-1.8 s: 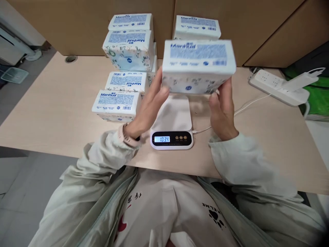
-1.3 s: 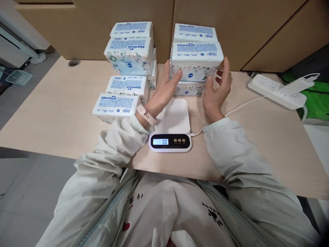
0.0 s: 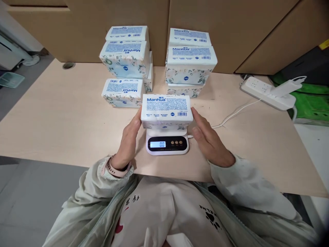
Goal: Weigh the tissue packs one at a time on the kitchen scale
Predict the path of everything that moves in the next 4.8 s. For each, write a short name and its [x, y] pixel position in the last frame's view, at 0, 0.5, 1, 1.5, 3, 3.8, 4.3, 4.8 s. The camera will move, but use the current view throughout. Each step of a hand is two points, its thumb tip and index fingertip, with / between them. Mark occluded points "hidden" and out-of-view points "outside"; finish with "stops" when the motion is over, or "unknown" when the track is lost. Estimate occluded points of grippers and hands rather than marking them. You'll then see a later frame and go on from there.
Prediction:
Manhua tissue pack: [167, 112] [168, 111] [168, 111] [168, 111] [168, 111] [168, 111] [111, 124] [112, 114]
left hand: [139, 119]/[148, 107] [128, 119]/[139, 111] [131, 119]/[142, 114] [130, 119]/[142, 114] [128, 118]/[136, 119] [131, 121]/[136, 113] [91, 134]/[89, 128] [74, 84]/[99, 97]
right hand: [190, 132]/[192, 106] [199, 128]/[194, 114] [200, 126]/[193, 116] [202, 126]/[194, 116] [206, 124]/[197, 115] [204, 124]/[198, 104] [119, 158]/[121, 123] unknown

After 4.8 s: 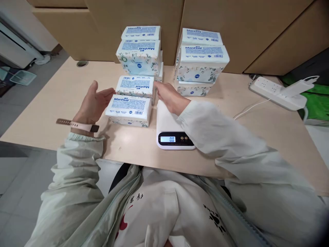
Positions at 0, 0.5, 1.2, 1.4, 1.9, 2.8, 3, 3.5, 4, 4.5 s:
Manhua tissue pack: [135, 86] [153, 65] [184, 103] stops
left hand: [91, 79]/[112, 92] [98, 100]/[128, 75] unknown

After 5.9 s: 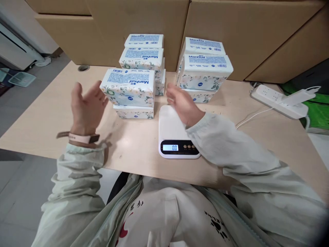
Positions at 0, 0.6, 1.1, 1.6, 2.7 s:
Manhua tissue pack: [142, 58] [164, 84] [188, 110] [185, 114] [185, 114]

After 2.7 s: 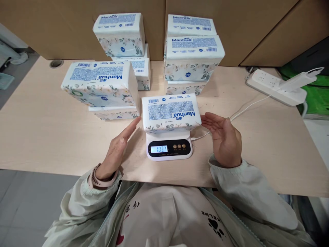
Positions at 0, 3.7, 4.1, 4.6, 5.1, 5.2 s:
Manhua tissue pack: [171, 113] [171, 113] [171, 113] [115, 121] [114, 100] [114, 101]
Manhua tissue pack: [140, 73] [179, 104] [173, 115] stops
left hand: [121, 136]/[138, 118] [126, 140]/[152, 105] [142, 124]/[161, 110] [127, 149]/[135, 139] [129, 120]/[132, 116] [129, 119]/[132, 119]
right hand: [228, 115]/[207, 116] [213, 136]/[226, 82] [194, 126]/[195, 102] [245, 108]/[244, 86] [234, 109]/[228, 99] [231, 111]/[223, 103]

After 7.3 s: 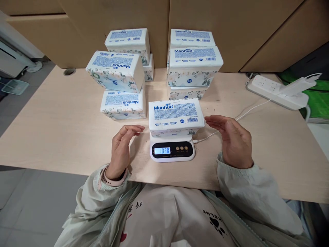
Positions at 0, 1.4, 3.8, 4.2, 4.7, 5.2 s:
Manhua tissue pack: [176, 117] [170, 114] [110, 90] stops
Manhua tissue pack: hidden hidden hidden [279, 76] [308, 69] [175, 119]
Manhua tissue pack: hidden hidden hidden [242, 111] [229, 108] [229, 108]
left hand: [134, 127]/[140, 132] [135, 145]/[136, 123] unknown
right hand: [225, 118]/[211, 118] [201, 128]/[191, 110] unknown

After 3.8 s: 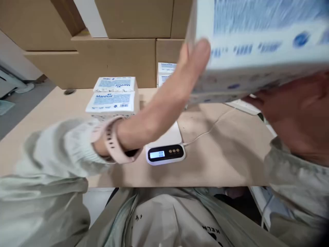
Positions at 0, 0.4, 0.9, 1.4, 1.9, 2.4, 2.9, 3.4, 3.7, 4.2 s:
Manhua tissue pack: hidden [230, 91] [235, 87] [167, 124] stops
Manhua tissue pack: hidden [216, 116] [207, 115] stops

